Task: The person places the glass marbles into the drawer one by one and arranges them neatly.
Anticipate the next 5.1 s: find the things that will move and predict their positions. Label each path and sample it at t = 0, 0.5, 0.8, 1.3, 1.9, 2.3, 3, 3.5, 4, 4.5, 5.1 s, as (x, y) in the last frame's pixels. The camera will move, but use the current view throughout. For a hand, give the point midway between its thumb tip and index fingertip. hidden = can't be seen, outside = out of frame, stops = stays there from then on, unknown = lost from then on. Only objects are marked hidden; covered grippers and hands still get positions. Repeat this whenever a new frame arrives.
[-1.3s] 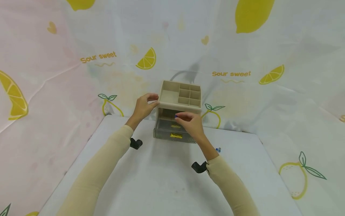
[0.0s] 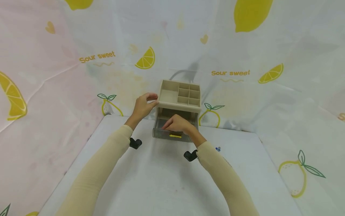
light blue glass marble: (219, 148) (219, 148) (219, 148) (219, 148) (219, 148) (219, 148) (219, 148) (219, 147) (220, 141) (217, 128) (207, 117)
right hand: (161, 129) (161, 130) (160, 130) (172, 116) (209, 116) (217, 132) (217, 146) (218, 147) (218, 141) (215, 127) (205, 115)

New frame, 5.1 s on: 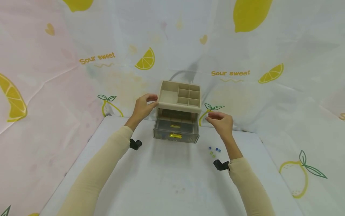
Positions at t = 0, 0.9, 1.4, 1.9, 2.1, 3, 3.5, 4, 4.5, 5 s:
light blue glass marble: (206, 118) (181, 121) (176, 126) (171, 128) (171, 130) hidden hidden hidden hidden hidden
right hand: (205, 116) (179, 121) (173, 125) (169, 129) (168, 131) (168, 130) (180, 113) (215, 119) (220, 138) (220, 147)

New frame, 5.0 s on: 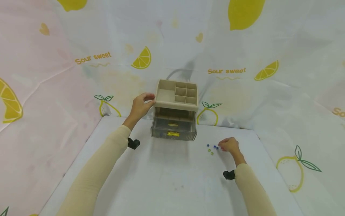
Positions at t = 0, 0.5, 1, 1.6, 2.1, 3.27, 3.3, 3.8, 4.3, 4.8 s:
dark blue glass marble: (217, 148) (218, 148) (217, 148) (215, 130) (202, 114) (173, 124) (173, 124) (171, 128) (170, 129) hidden
right hand: (217, 145) (215, 149) (215, 149) (213, 128) (200, 114) (170, 124) (170, 124) (168, 129) stops

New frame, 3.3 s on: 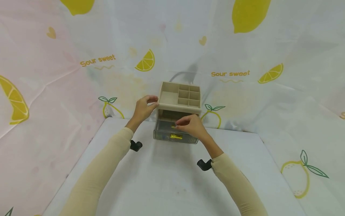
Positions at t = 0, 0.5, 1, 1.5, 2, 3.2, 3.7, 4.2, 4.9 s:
right hand: (173, 126) (171, 131) (170, 133) (170, 132) (174, 120) (214, 138) (215, 147) stops

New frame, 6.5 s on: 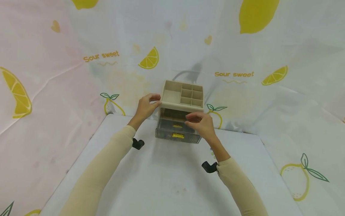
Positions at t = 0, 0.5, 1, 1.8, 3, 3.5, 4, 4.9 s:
blue glass marble: (185, 121) (180, 126) (178, 130) hidden hidden hidden hidden hidden
blue glass marble: (211, 148) (211, 148) (211, 148) (211, 148) (211, 148) (211, 148) (211, 149) (210, 131)
right hand: (183, 120) (177, 127) (175, 131) (174, 128) (211, 138) (209, 147) (209, 149) (208, 130)

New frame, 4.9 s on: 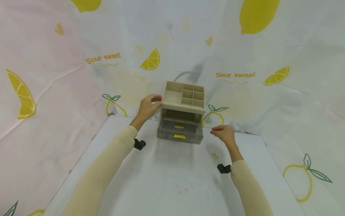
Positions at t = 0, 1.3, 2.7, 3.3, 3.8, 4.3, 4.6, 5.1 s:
blue glass marble: (211, 132) (185, 128) hidden hidden hidden hidden hidden hidden
right hand: (209, 131) (182, 128) (181, 131) (206, 119) (215, 136) (213, 149) (212, 153) (211, 154)

